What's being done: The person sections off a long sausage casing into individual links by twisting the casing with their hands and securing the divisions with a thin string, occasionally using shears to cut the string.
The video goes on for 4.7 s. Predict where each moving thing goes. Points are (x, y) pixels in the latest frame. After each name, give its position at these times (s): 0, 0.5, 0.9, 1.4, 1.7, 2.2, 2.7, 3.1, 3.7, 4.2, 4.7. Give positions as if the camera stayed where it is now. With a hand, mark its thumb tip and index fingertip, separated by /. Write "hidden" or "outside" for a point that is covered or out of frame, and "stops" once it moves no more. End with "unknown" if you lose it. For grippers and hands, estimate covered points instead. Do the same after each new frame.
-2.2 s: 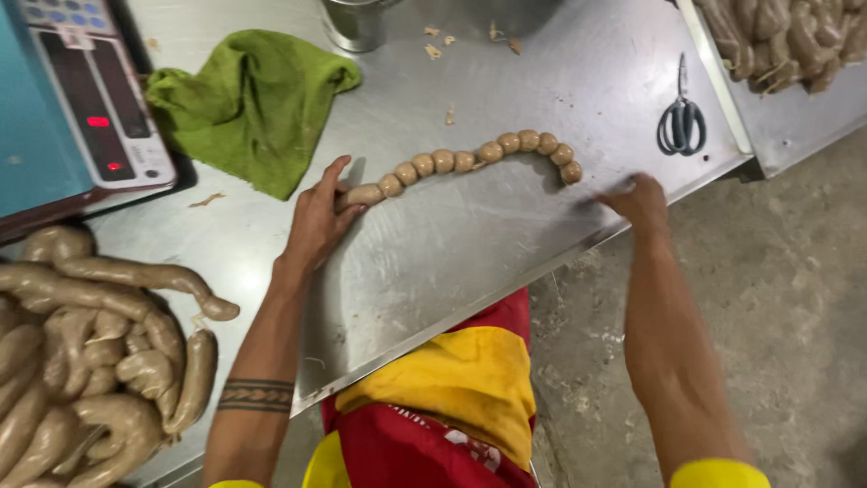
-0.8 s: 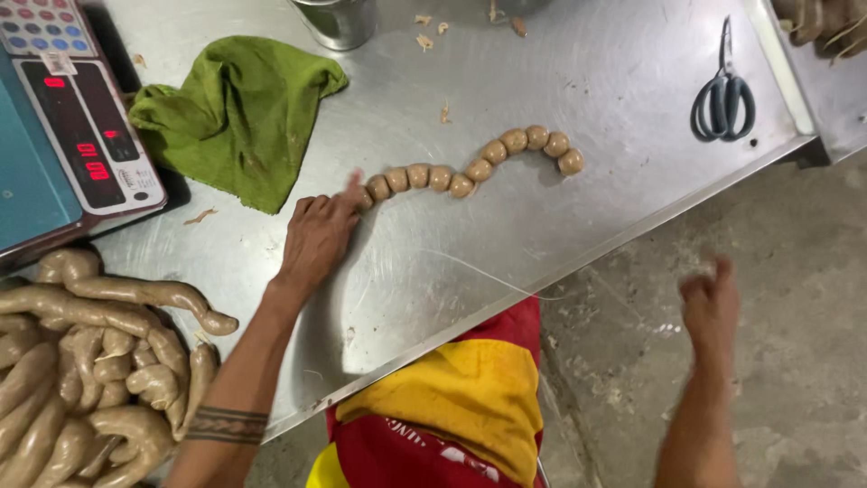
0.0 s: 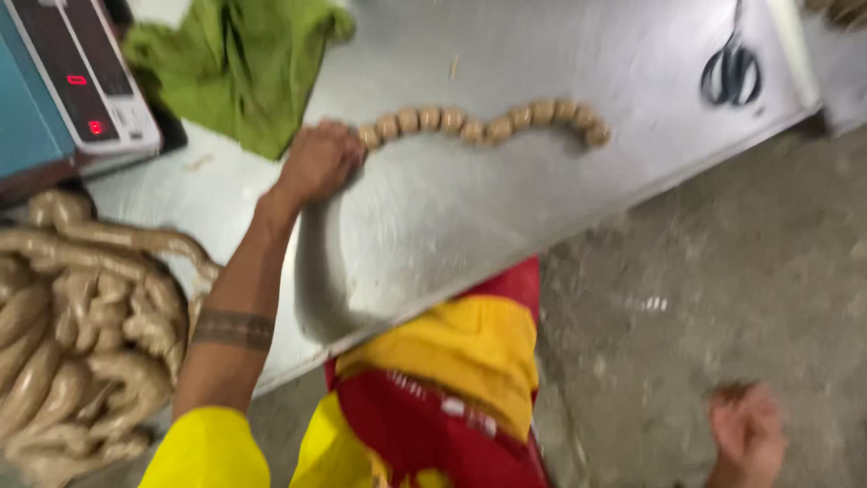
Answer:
chain of tied sausage links: (473, 130) (482, 125) (479, 121) (483, 135) (482, 116) (470, 128) (467, 124) (467, 124) (454, 121) (452, 127) (462, 143)
thin white string: (514, 202) (503, 166) (446, 218) (510, 211) (586, 233) (565, 247) (556, 264) (570, 212) (499, 207) (603, 305) (481, 183)
left hand: (357, 151)/(353, 159) (363, 164)/(364, 161) (366, 136)/(371, 140) (368, 142)/(365, 149) (352, 138)/(352, 142) (341, 138)/(338, 141) (368, 145)/(389, 132) (356, 155)/(382, 135) (339, 161)/(312, 123) (347, 175)/(370, 169) (360, 192)/(331, 130)
right hand: (720, 382)/(721, 368) (519, 110)/(517, 97) (465, 324)/(481, 259) (642, 310)/(632, 300) (725, 318)/(716, 312) (716, 353)/(706, 347) (743, 382)/(730, 363) (796, 332)/(805, 323) (362, 253)/(354, 175) (716, 422)/(694, 407) (551, 154)/(570, 136)

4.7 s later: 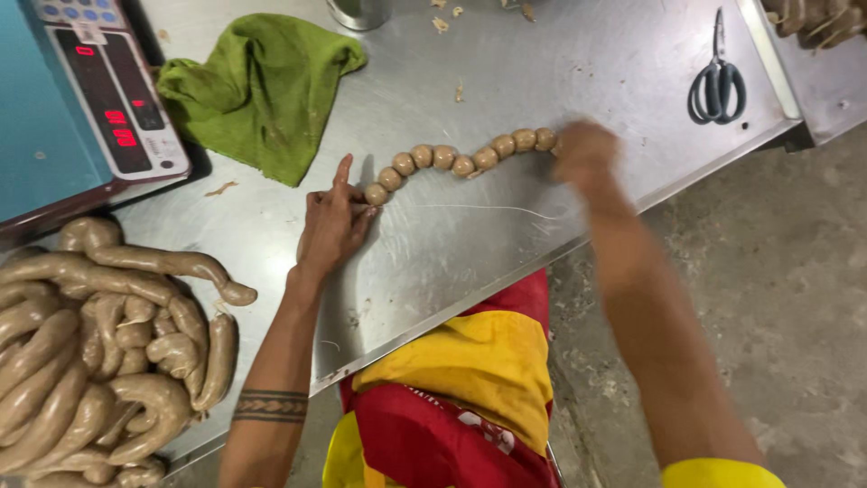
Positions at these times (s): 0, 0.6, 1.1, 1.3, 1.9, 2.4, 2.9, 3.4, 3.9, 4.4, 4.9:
chain of tied sausage links: (465, 165) (446, 162) (472, 164) (472, 168) (454, 168) (453, 174) (456, 174) (445, 168) (444, 169) (358, 226) outside
short sausage piece: hidden hidden hidden hidden hidden hidden hidden hidden (280, 288) (308, 264) (308, 264)
thin white string: (481, 207) (576, 298) (511, 213) (520, 216) (479, 304) (517, 278) (436, 279) stops
black-handled shears: (717, 79) (717, 79) (717, 79) (717, 79) (717, 79) (717, 79) (661, 73) (385, 278) (558, 171) hidden hidden
left hand: (371, 211)/(346, 155) (351, 210)/(379, 195) (350, 181)/(338, 152) (347, 163)/(347, 159) (349, 187)/(346, 159) (366, 219)/(330, 177) (338, 259)/(323, 231) (322, 262)/(314, 238) (358, 251)/(327, 196) (337, 231)/(326, 198) (87, 333)/(84, 299)
right hand: (545, 178)/(562, 161) (683, 427)/(660, 409) (611, 175)/(624, 164) (407, 225)/(404, 218) (668, 425)/(659, 413) (732, 226)/(736, 234) (651, 109)/(672, 115) (418, 276)/(399, 310) (574, 180)/(576, 179) (506, 113)/(538, 79) (382, 196)/(378, 173)

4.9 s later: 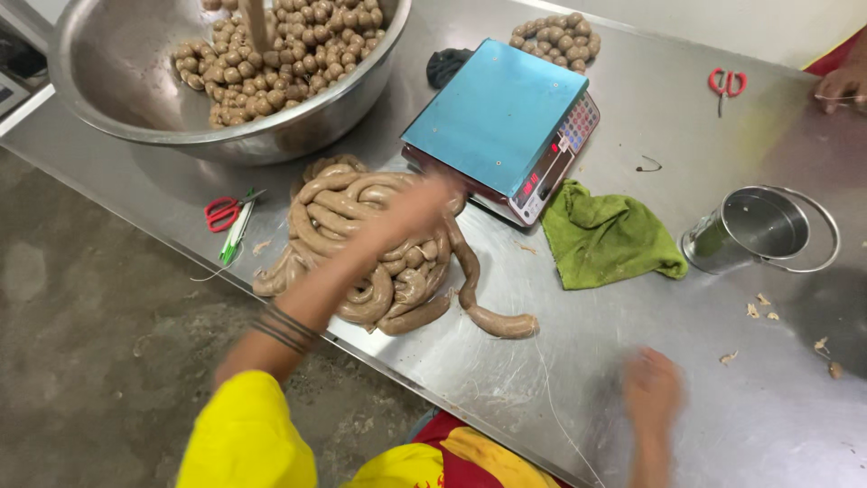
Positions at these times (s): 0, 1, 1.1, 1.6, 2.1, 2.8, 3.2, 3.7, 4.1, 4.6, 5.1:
short sausage piece: (501, 323) outside outside (669, 483) (678, 403) (642, 406) (658, 411) (653, 405) (647, 427) (646, 413) outside
thin white string: (555, 411) outside outside outside (613, 469) (623, 478) (622, 479) (626, 471) outside outside outside
left hand: (433, 225)/(455, 214) (600, 482)/outside outside outside/(681, 471) (666, 447)/(660, 462) (624, 428)/(626, 430) (629, 425)/(639, 401) (635, 428)/(631, 420) (622, 434)/(616, 410) (614, 389)/(608, 382) outside
right hand: (611, 352)/(624, 339) outside outside outside outside outside outside outside outside outside outside

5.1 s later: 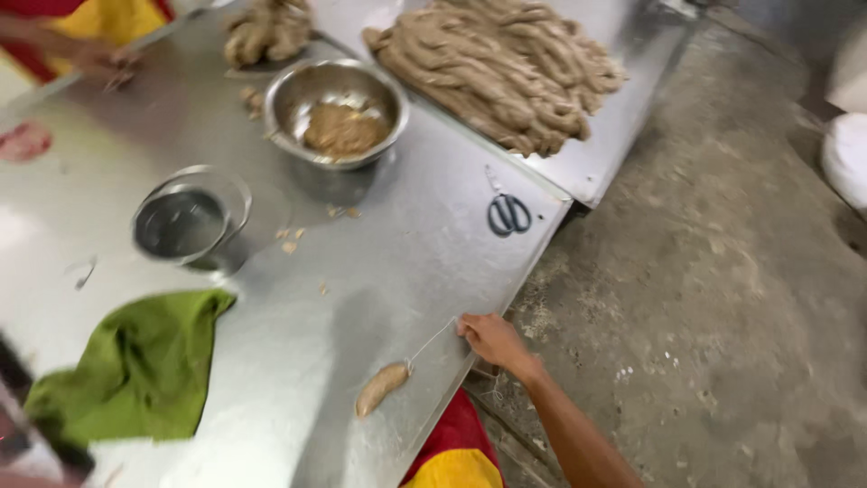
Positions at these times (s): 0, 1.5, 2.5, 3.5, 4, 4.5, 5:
short sausage piece: (382, 386) (349, 346) (376, 334) (367, 340) (378, 340) stops
thin white string: (432, 340) (480, 320) (484, 397) (420, 392) (475, 424) (453, 335) (472, 395)
left hand: (270, 288)/(269, 275) (388, 347)/(376, 299) (368, 351)/(383, 332) (357, 353)/(347, 342) (368, 369)/(384, 352) (365, 367)/(365, 334) (369, 363)/(380, 344)
right hand: (472, 329)/(463, 330) (656, 360)/(663, 323) (603, 476)/(584, 461) (456, 459)/(447, 415) outside (472, 311)/(486, 270) (559, 457)/(540, 420)

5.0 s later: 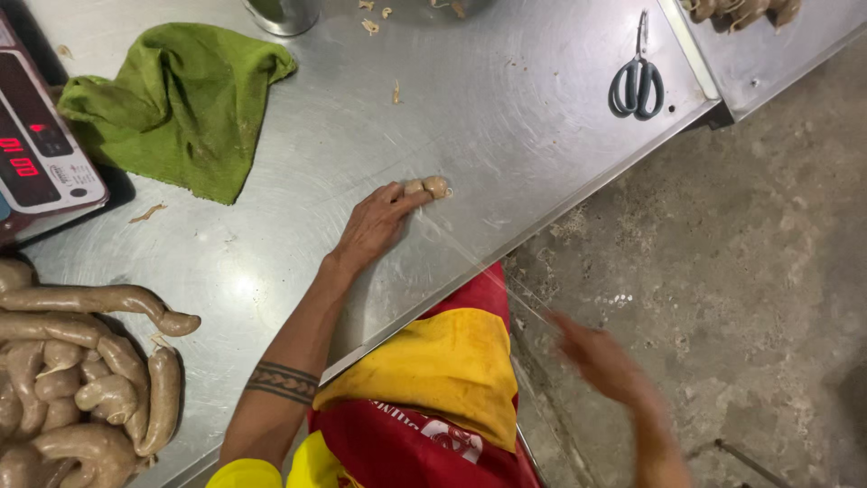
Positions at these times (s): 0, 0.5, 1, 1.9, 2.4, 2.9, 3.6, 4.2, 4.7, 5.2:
short sausage piece: (421, 187) (420, 187) (394, 162) (421, 150) (421, 150) (421, 150) (480, 145) (560, 113) stops
thin white string: (485, 268) (501, 256) (505, 233) (537, 174) stops
long stuffed sausage: hidden hidden hidden hidden hidden hidden hidden outside (278, 334) (278, 351)
bunch of coiled sausages: (68, 386) (68, 386) (68, 386) (68, 386) (68, 386) (68, 386) (68, 386) (68, 386) outside outside
left hand: (407, 206)/(426, 190) (412, 213)/(423, 200) (390, 197)/(391, 195) outside outside outside outside outside outside outside
right hand: (563, 349)/(554, 312) (607, 300)/(605, 288) (409, 203)/(390, 179) (598, 313)/(595, 298) unknown

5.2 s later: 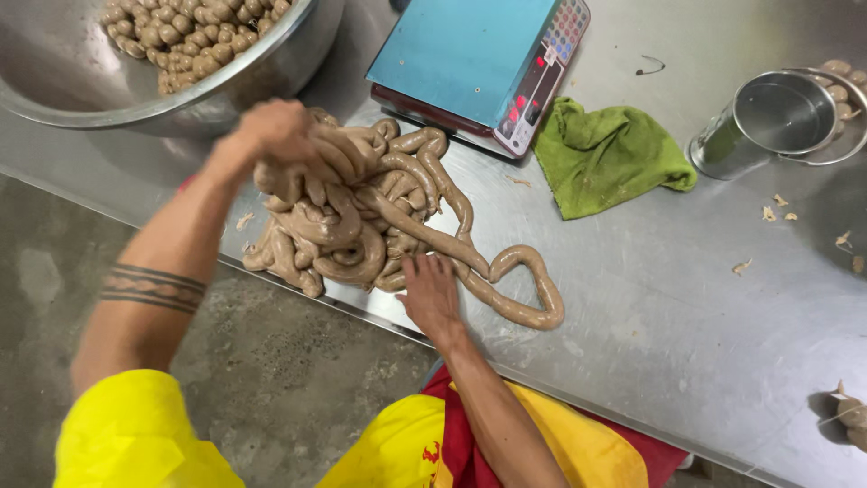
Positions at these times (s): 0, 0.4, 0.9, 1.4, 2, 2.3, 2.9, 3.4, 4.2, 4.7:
long stuffed sausage: (494, 291) (489, 265) (584, 275) (580, 254) (555, 248) (575, 249) (613, 246) (631, 261) (621, 268) (629, 267)
bunch of coiled sausages: (322, 183) (315, 160) (330, 161) stops
left hand: (311, 156)/(301, 145) (280, 84)/(267, 76) (503, 265)/(502, 213) (385, 174)/(381, 162) (441, 277)/(447, 254) (439, 281)/(445, 267) (554, 285)/(545, 230) (553, 269)/(556, 266) (563, 268)/(576, 254) (567, 266)/(570, 253)
right hand: (397, 296)/(403, 258) (592, 312)/(587, 315) outside (853, 358)/(831, 339) (465, 270)/(464, 252) (457, 244)/(473, 215) (688, 298)/(733, 273) (569, 240)/(579, 247) (629, 273)/(636, 285) (660, 262)/(669, 297)

